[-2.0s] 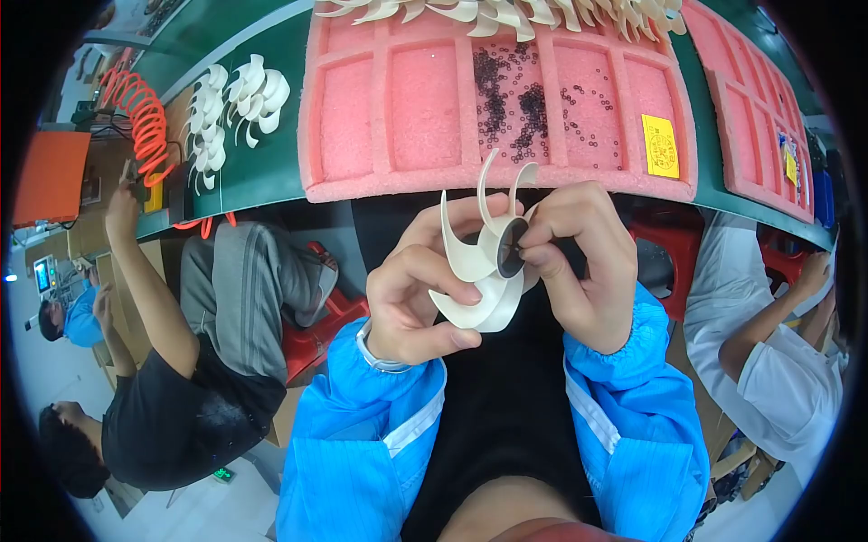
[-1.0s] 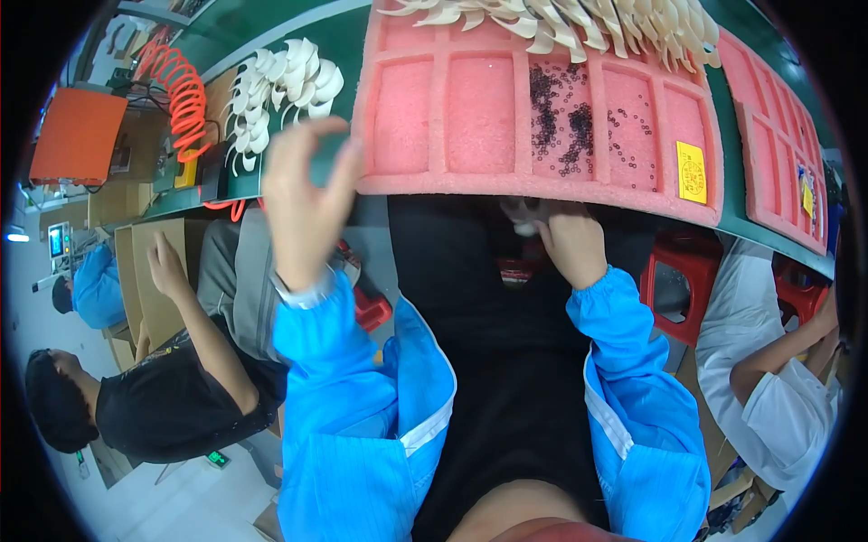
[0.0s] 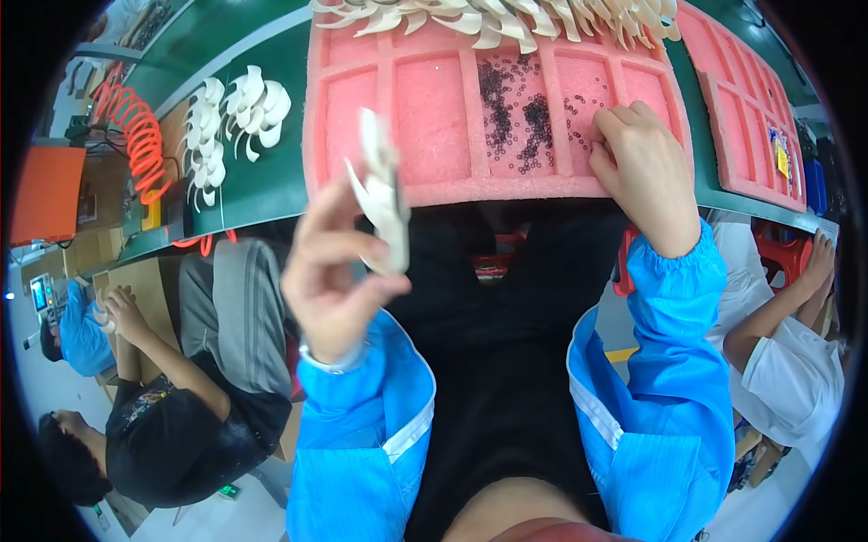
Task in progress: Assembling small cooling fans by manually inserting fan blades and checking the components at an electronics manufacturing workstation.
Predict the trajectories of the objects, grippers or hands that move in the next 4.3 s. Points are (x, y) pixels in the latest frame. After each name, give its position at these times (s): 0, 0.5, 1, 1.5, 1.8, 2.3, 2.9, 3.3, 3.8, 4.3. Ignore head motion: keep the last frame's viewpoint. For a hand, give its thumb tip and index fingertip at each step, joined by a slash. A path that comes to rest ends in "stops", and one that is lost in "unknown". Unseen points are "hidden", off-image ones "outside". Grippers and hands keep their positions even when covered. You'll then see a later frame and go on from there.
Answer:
white plastic fan impeller: (382, 196) (491, 280) (501, 292) (493, 283) (489, 227) hidden hidden hidden hidden hidden
white plastic fan impeller: (206, 172) (206, 172) (206, 172) (206, 172) (206, 172) (203, 176) (418, 238) (480, 256) (506, 285) (490, 212)
left hand: (411, 281)/(376, 250) (465, 377)/(458, 322) (525, 378)/(514, 351) (502, 356)/(491, 309) (271, 202)/(252, 192) (210, 206)/(203, 195) (332, 315)/(360, 275) (430, 338)/(444, 301) (510, 375)/(504, 339) (275, 169)/(263, 161)
right hand: (604, 141)/(605, 131) (518, 267)/(526, 258) (514, 297)/(521, 282) (497, 296)/(502, 284) (502, 238)/(505, 227) (560, 211)/(561, 194) (552, 195)/(556, 183) (506, 252)/(514, 240) (510, 291)/(518, 279) (502, 228)/(503, 212)

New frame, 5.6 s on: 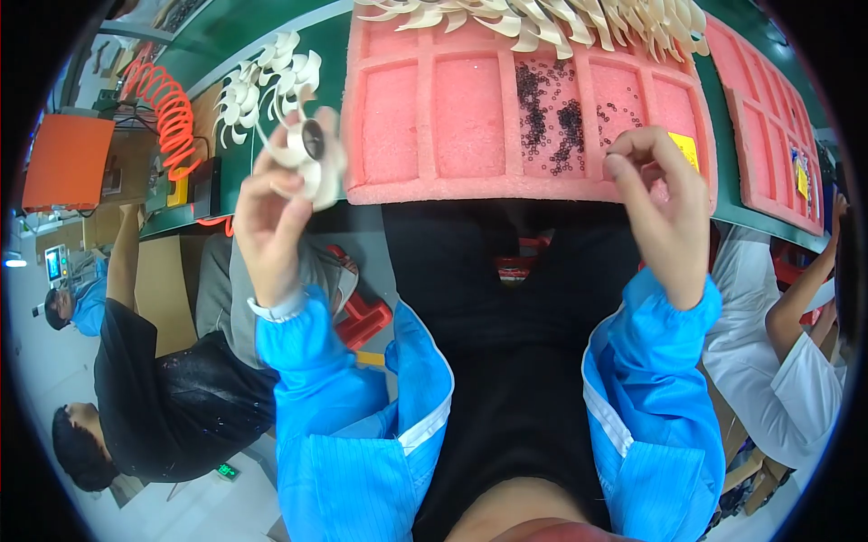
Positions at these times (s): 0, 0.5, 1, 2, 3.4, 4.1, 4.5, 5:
white plastic fan impeller: (306, 146) (486, 253) (520, 287) hidden hidden hidden hidden hidden
white plastic fan impeller: (297, 77) (297, 77) (297, 77) (329, 137) (551, 250) (506, 269) hidden hidden
white plastic fan impeller: hidden hidden hidden hidden (247, 80) (247, 80) (256, 82) (288, 137)
left hand: (324, 198)/(313, 175) (469, 360)/(455, 308) (513, 357)/(509, 312) (320, 191)/(318, 180) (539, 349)/(542, 325) (341, 123)/(327, 100) (268, 87)/(248, 84) (313, 145)/(279, 120)
right hand: (613, 167)/(614, 160) (508, 252)/(520, 240) (526, 291)/(532, 280) (630, 159)/(634, 153) (549, 268)/(555, 257) (527, 258)/(526, 252) (537, 229)/(539, 208) (609, 184)/(616, 158)

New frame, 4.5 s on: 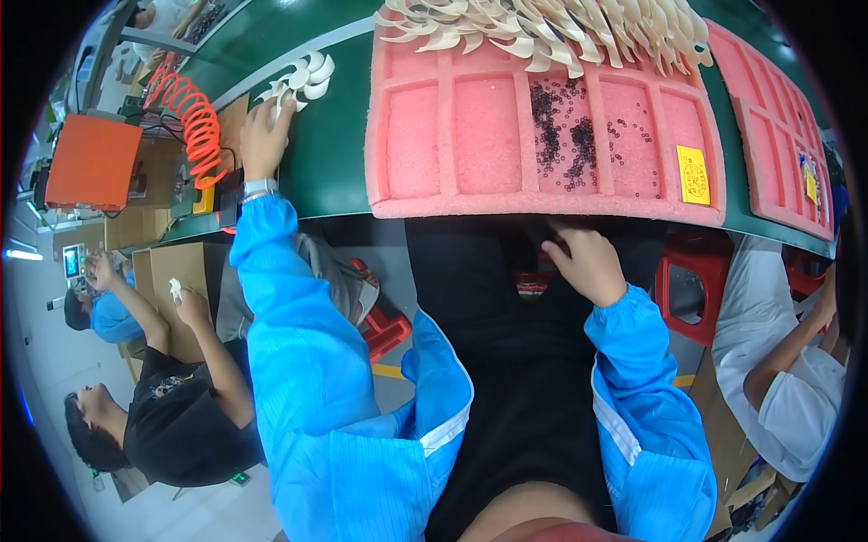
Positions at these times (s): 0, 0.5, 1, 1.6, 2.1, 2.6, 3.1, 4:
white plastic fan impeller: (278, 98) (311, 153) (343, 205) (547, 274) (555, 292) (537, 227) hidden hidden
white plastic fan impeller: (282, 122) (282, 122) (282, 122) (282, 122) (282, 122) (282, 122) (268, 140) (478, 273)
left hand: (289, 103)/(270, 99) (335, 161)/(302, 136) (348, 223)/(329, 179) (532, 348)/(531, 256) (555, 354)/(555, 303) (310, 126)/(294, 110) (274, 146)/(252, 137) (470, 338)/(452, 250)
right hand: (553, 243)/(554, 223) (619, 197)/(626, 172) (630, 162)/(633, 158) (563, 272)/(572, 264) (559, 302)/(559, 293) (545, 240)/(551, 236) (612, 198)/(610, 181) (668, 167)/(660, 157)

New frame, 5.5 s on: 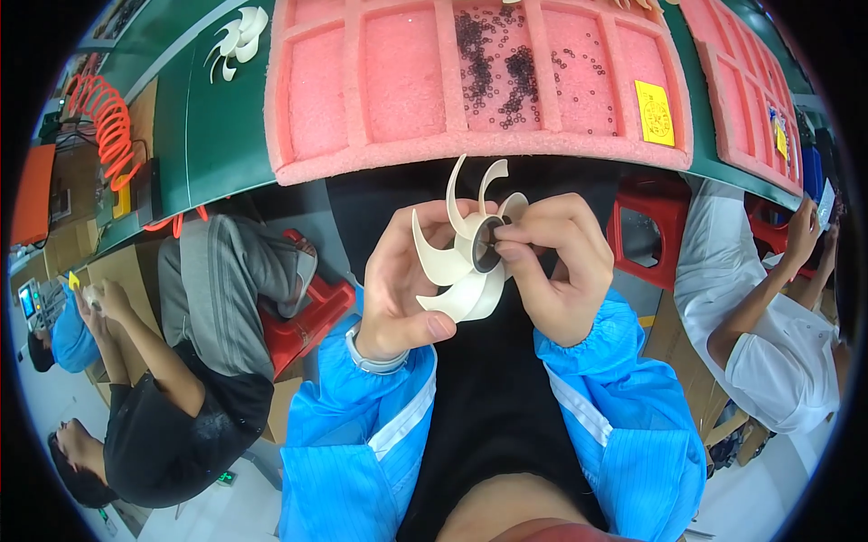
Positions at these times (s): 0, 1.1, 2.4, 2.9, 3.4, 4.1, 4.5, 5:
white plastic fan impeller: (475, 244) (483, 165) hidden hidden hidden hidden hidden hidden
white plastic fan impeller: (239, 39) (239, 39) (439, 214) (481, 252) (494, 162) hidden hidden hidden
white plastic fan impeller: hidden hidden hidden (216, 45) (216, 45) (201, 80) (402, 215) (470, 246)
left hand: (454, 325)/(453, 195) (428, 278)/(421, 207) (398, 290)/(393, 189) (488, 321)/(454, 235) (259, 126)/(267, 109) (216, 107)/(215, 104) (327, 284)/(360, 231) (465, 363)/(448, 294)
right hand: (493, 244)/(503, 229) (496, 178)/(499, 166) (495, 205)/(504, 191) (500, 252)/(508, 238) (504, 178)/(510, 167) (593, 100)/(595, 92) (507, 182)/(513, 169) (495, 254)/(505, 240)

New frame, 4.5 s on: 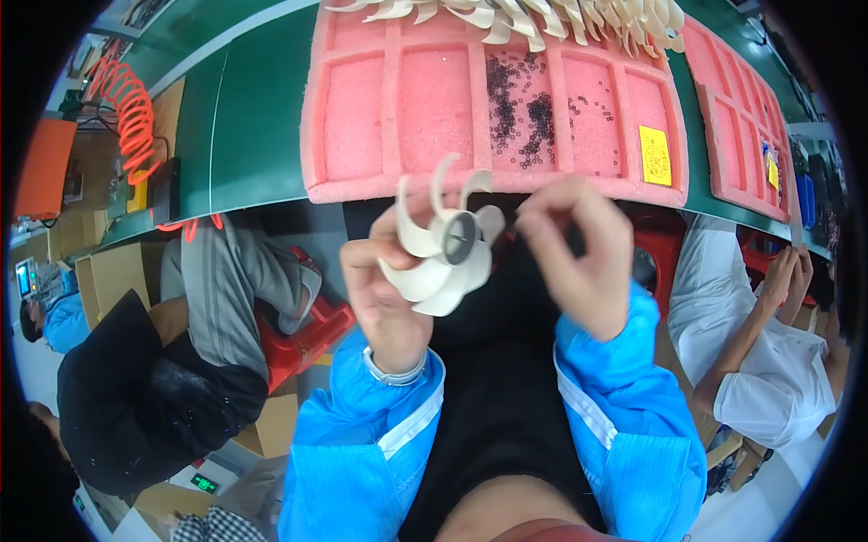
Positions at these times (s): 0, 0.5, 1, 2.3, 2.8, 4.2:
white plastic fan impeller: (450, 240) (500, 270) (493, 257) hidden hidden hidden
left hand: (368, 297)/(395, 252) (487, 373)/(474, 312) (484, 282)/(469, 248) (373, 208)/(476, 168) (372, 268)/(593, 287) (472, 354)/(590, 287)
right hand: (525, 216)/(532, 206) (511, 280)/(521, 268) (503, 240)/(506, 238) (492, 192)/(485, 192) stops

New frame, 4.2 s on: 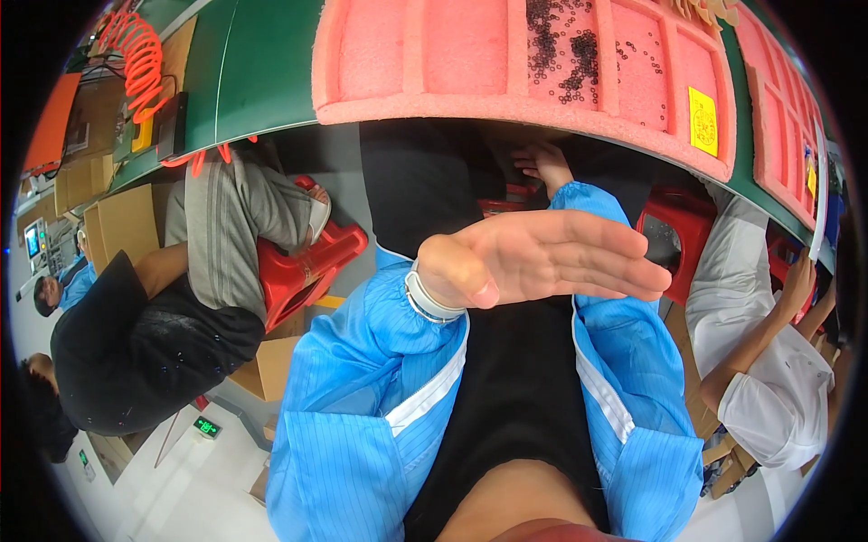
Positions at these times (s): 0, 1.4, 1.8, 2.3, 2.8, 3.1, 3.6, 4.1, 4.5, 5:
left hand: (491, 303)/(633, 244) (548, 295)/(553, 288) (546, 291)/(543, 283) (486, 230)/(485, 205) (515, 244)/(518, 218) (523, 239)/(516, 223) (496, 194)/(505, 210) (496, 185)/(510, 194) (456, 163)/(493, 195) (484, 183)/(506, 200)
right hand: (526, 144)/(518, 142) (523, 140)/(516, 138) (517, 145)/(514, 140) (511, 221)/(512, 193) (525, 259)/(524, 229) (517, 248)/(512, 218) (507, 246)/(489, 209) (512, 235)/(491, 195) (498, 247)/(477, 201) (495, 247)/(480, 201)

